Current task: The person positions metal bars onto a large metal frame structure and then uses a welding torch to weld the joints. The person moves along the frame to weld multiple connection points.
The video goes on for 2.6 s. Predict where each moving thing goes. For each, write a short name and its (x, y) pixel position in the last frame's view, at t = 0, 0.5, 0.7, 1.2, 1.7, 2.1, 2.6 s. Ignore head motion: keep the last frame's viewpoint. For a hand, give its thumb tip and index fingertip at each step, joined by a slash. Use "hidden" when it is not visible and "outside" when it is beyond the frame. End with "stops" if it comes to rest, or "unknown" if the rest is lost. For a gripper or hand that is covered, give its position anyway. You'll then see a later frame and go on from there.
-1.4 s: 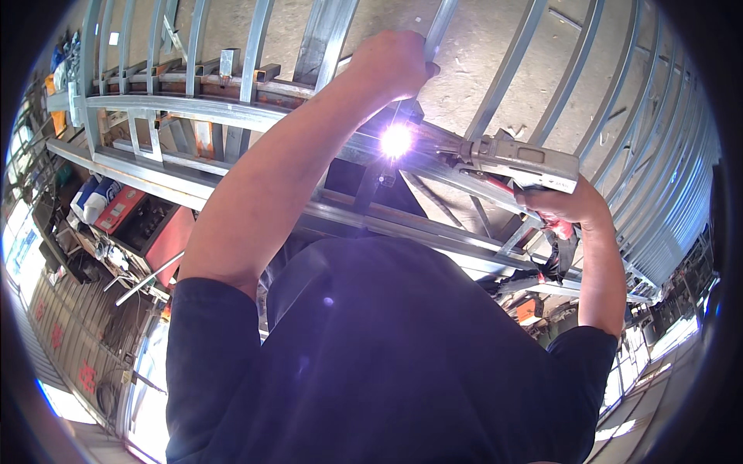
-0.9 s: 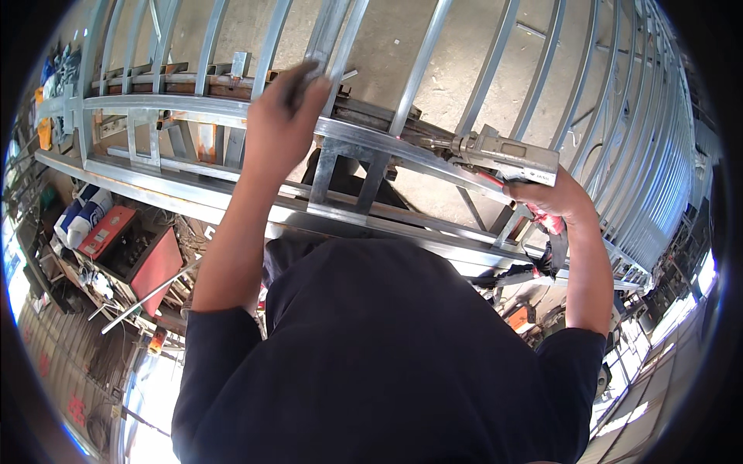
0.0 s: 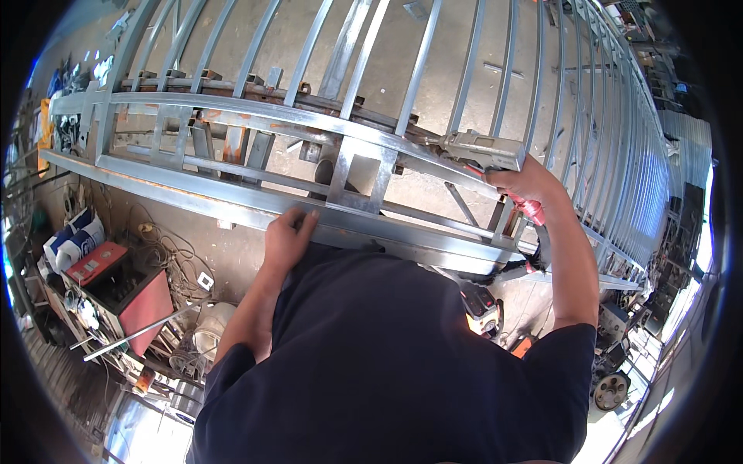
silver handheld welding torch with red handle: (485, 152) (485, 156) (483, 159) (464, 197) (267, 162) (167, 129) (171, 136)
left hand: (316, 214)/(305, 222) (321, 232)/(313, 233) (318, 235)/(310, 236) (247, 178)/(234, 169) (197, 139)/(159, 129) (205, 137)/(170, 125) (205, 136)/(172, 125)
right hand: (486, 180)/(489, 160) (486, 184)/(489, 163) (482, 187)/(490, 166) (455, 233)/(460, 210) (272, 219)/(261, 133) (175, 150)/(163, 111) (186, 154)/(163, 118)

